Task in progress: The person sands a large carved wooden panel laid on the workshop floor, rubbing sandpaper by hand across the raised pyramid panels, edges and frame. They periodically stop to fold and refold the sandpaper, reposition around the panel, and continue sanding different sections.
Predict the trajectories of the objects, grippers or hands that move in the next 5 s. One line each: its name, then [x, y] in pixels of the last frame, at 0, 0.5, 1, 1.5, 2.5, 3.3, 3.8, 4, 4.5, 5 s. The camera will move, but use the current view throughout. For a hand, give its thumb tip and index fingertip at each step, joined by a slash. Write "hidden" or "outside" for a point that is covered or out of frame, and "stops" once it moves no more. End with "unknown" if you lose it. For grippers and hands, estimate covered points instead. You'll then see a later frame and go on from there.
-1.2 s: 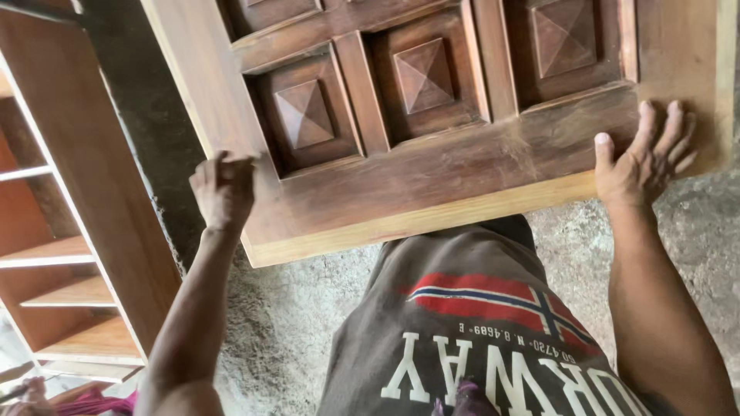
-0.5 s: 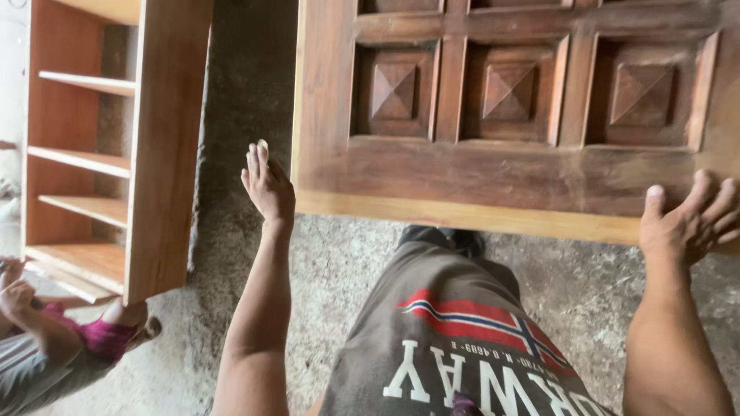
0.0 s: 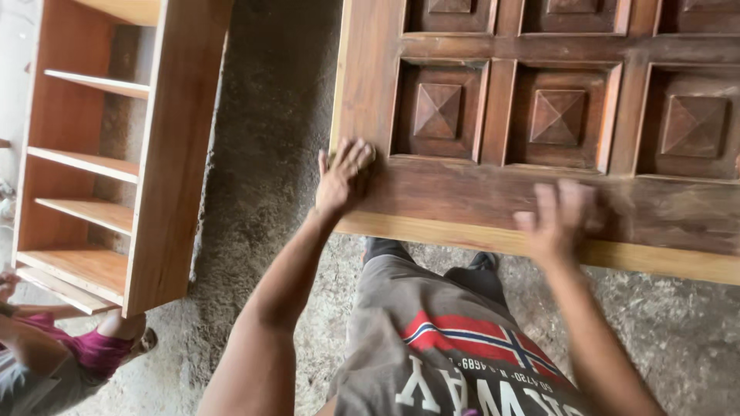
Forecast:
folded piece of sandpaper: [367, 162] [362, 181] [358, 201] [351, 156] [488, 74] [443, 93] [484, 90] [489, 68] [502, 73] [474, 92]
left hand: [365, 175]/[369, 149] [384, 42]/[397, 13] [352, 188]/[356, 189] [344, 151]/[350, 148] outside outside outside outside outside outside
right hand: [524, 214]/[544, 192] [456, 217]/[474, 193] [415, 193]/[409, 182] [351, 160]/[373, 142] [472, 82]/[480, 74] [423, 80]/[422, 81] [457, 94]/[445, 93] [476, 79]/[465, 83] [495, 91]/[498, 78] [463, 121]/[463, 125]

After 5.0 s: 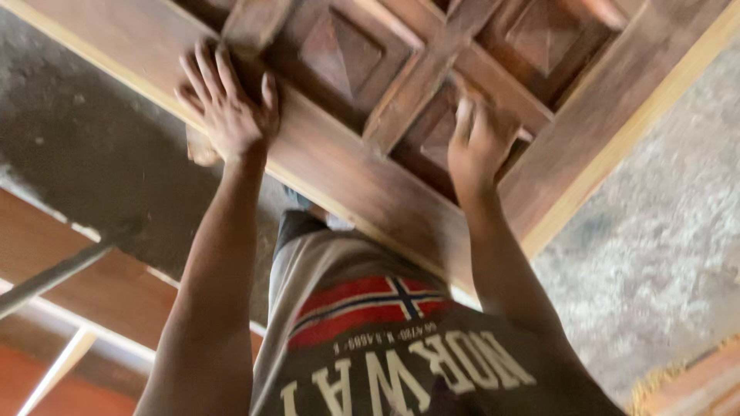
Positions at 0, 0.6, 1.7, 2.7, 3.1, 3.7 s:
folded piece of sandpaper: [440, 92] [417, 117] hidden [347, 158] [245, 108] [256, 66]
left hand: [268, 71]/[215, 44] [268, 79]/[214, 50] [268, 82]/[221, 52] [359, 173]/[336, 145] [235, 77]/[225, 60] [272, 54]/[259, 49]
right hand: [450, 116]/[449, 117] [419, 106]/[429, 91] outside [339, 188]/[342, 163] [430, 97]/[458, 76] [425, 126]/[456, 105]

